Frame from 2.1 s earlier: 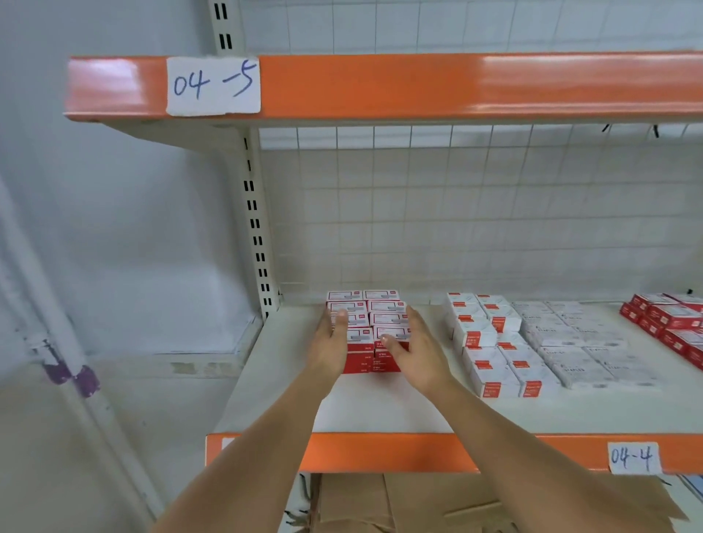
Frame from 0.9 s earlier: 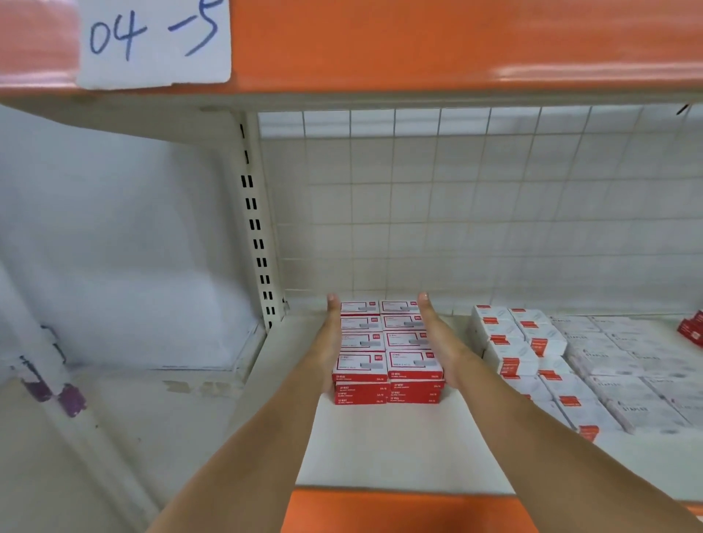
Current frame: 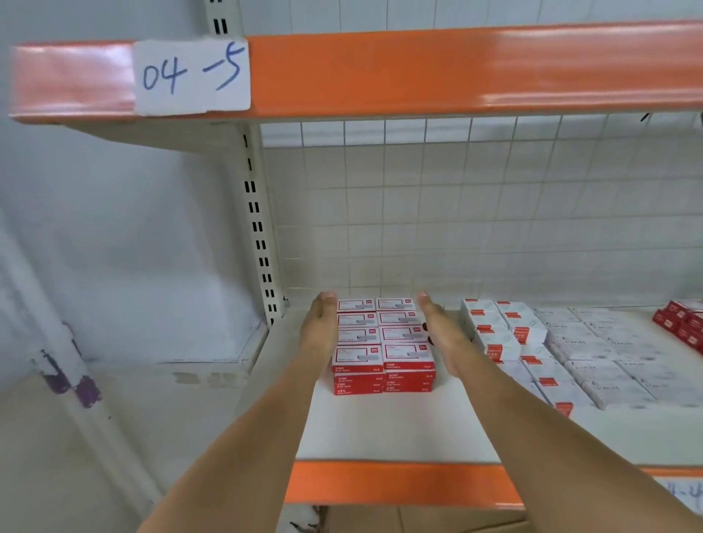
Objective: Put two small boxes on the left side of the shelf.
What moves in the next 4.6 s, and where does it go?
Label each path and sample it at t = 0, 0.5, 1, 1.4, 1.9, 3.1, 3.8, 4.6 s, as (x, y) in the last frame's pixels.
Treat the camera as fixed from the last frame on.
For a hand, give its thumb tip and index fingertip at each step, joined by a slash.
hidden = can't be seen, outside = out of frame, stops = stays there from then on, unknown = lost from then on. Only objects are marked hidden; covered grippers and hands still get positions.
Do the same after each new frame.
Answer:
small white box with orange patch: (569, 400) (569, 400) (569, 400) (569, 400) (569, 400) (560, 401) (568, 367) (534, 344)
left hand: (328, 291)/(342, 300) (348, 330)/(357, 327) (324, 306)/(339, 312) (322, 299)/(335, 311) (355, 271)/(365, 300) (547, 405)/(518, 375) (526, 372)/(503, 348) (526, 374)/(502, 356)
right hand: (418, 291)/(413, 308) (420, 321)/(402, 337) (423, 317)/(424, 324) (396, 312)/(410, 300) (435, 315)/(412, 333) (583, 409)/(566, 381) (584, 385)/(578, 348) (575, 352)/(563, 334)

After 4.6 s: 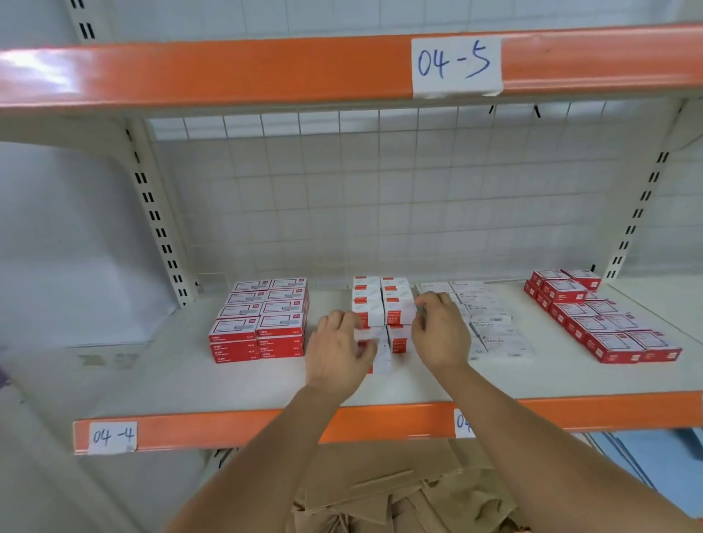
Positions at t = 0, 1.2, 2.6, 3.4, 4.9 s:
small white box with orange patch: (375, 354) (380, 331) (377, 330) (371, 326) (369, 329)
left hand: (373, 332)/(360, 320) (369, 339)/(381, 311) (349, 275)/(378, 288) (347, 281)/(381, 292) (345, 274)/(381, 292)
right hand: (422, 313)/(417, 299) (415, 338)/(407, 332) (392, 262)/(399, 274) (378, 336)/(373, 315) (407, 267)/(397, 281)

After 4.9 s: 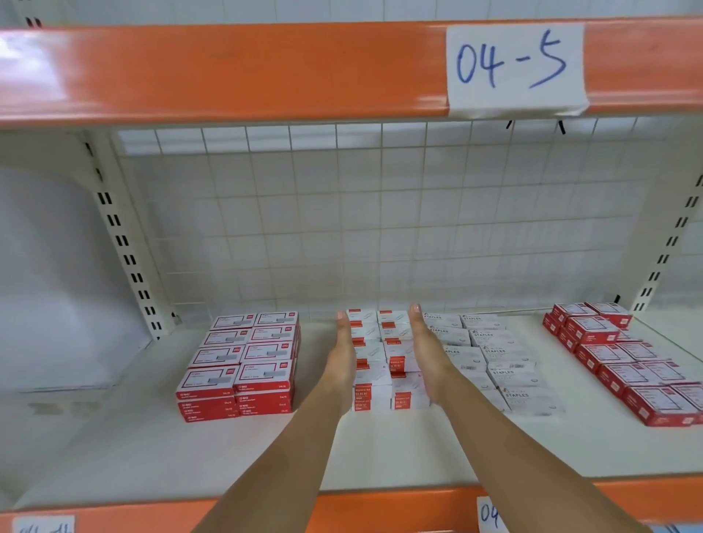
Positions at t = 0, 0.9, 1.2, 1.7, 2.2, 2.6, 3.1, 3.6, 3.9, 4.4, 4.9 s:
white staples box: (535, 403) (535, 403) (525, 400) (529, 405) (536, 390) (516, 373) (522, 373) stops
white staples box: (491, 403) (491, 403) (485, 402) (498, 389) (501, 405) (497, 378) (492, 378) (486, 377) stops
left hand: (342, 312)/(383, 331) (458, 361)/(473, 333) (453, 366)/(468, 344) (513, 391)/(487, 377) (504, 407)/(489, 373) (483, 378)/(487, 345) (477, 322)/(437, 318) (459, 312)/(424, 315) (458, 311)/(428, 314) (449, 305)/(436, 314) (474, 322)/(444, 303)
right hand: (415, 305)/(401, 318) (547, 366)/(530, 345) (520, 362)/(516, 343) (526, 384)/(525, 375) (540, 397)/(527, 365) (527, 379)/(514, 352) (528, 323)/(523, 319) (521, 315)/(513, 314) (515, 314)/(502, 316) (508, 303)/(496, 304) (498, 298)/(487, 299)

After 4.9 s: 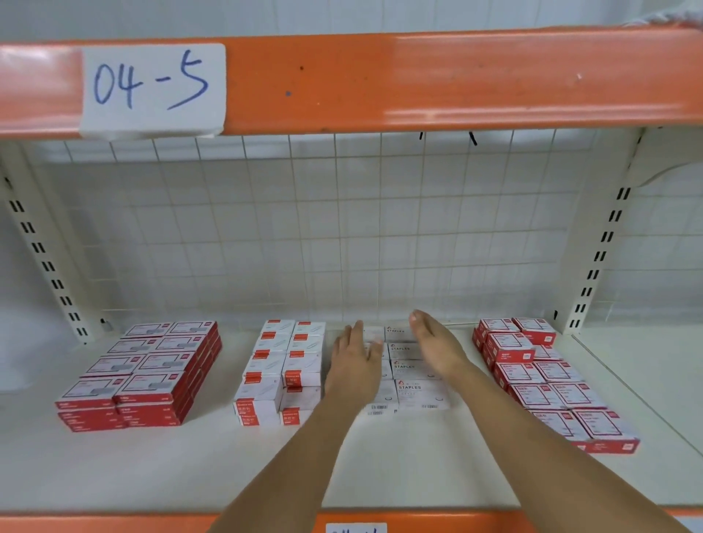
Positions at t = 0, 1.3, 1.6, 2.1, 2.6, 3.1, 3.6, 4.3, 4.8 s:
small red and white box: (607, 431) (607, 431) (607, 431) (607, 431) (607, 431) (607, 431) (598, 428) (590, 359) (556, 347)
small red and white box: (564, 430) (564, 430) (564, 430) (564, 430) (564, 430) (564, 430) (568, 432) (576, 440) (588, 433)
left hand: (378, 336)/(358, 316) (361, 325)/(340, 324) (364, 322)/(349, 326) (361, 323)/(345, 321) (361, 323)/(347, 321) (454, 361)/(450, 329) (595, 445)/(566, 402) (594, 447)/(572, 405) (603, 441)/(588, 400)
right hand: (410, 312)/(409, 312) (423, 304)/(419, 319) (410, 306)/(408, 311) (418, 307)/(420, 309) (415, 307)/(417, 317) (487, 332)/(478, 322) (589, 424)/(585, 404) (583, 366)/(577, 335) (557, 351)/(549, 322)

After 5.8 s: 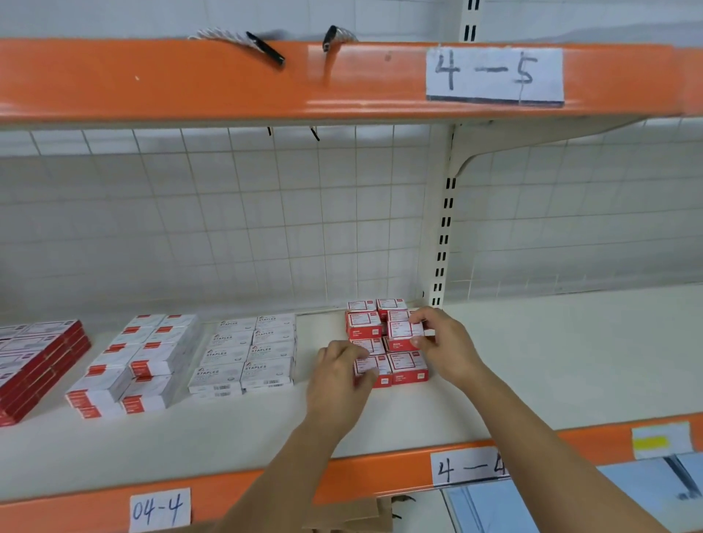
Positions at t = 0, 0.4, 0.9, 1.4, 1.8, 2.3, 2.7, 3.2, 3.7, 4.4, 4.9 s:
small red and white box: (375, 369) (377, 369) (379, 369) (372, 341) stops
small red and white box: (408, 367) (408, 367) (408, 367) (408, 367) (402, 371) (372, 380) stops
left hand: (375, 365)/(368, 347) (385, 373)/(374, 339) (377, 386)/(374, 357) (370, 343)/(369, 316) (365, 348)/(365, 327) (353, 327)/(354, 315) (334, 296)/(351, 311) (346, 292)/(368, 308) (365, 304)/(336, 293) (382, 360)/(348, 302) (335, 285)/(376, 308)
right hand: (414, 336)/(408, 320) (407, 334)/(419, 308) (401, 340)/(409, 318) (407, 339)/(413, 320) (408, 376)/(397, 357) (375, 379)/(369, 362) (416, 283)/(397, 303) (396, 284)/(378, 308) (390, 268)/(385, 280) (349, 283)/(358, 308) (408, 285)/(384, 311)

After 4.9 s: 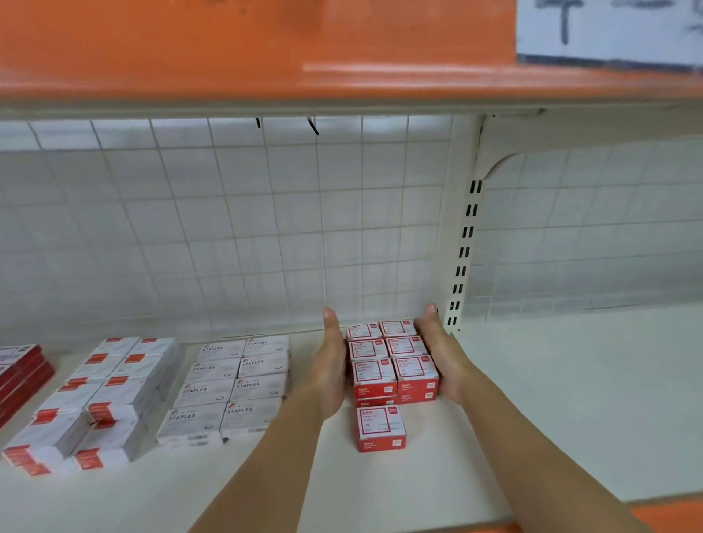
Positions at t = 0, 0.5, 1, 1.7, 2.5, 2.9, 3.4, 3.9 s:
left hand: (337, 309)/(385, 335) (363, 337)/(342, 336) (391, 436)/(349, 396) (394, 426)/(345, 371) (334, 320)/(376, 339) (344, 319)/(389, 344) (345, 323)/(387, 343) (331, 337)/(334, 342)
right hand: (422, 307)/(393, 335) (442, 310)/(426, 323) (454, 341)/(431, 356) (437, 359)/(421, 358) (427, 314)/(393, 342) (420, 316)/(388, 340) (417, 314)/(390, 338) (436, 328)/(422, 342)

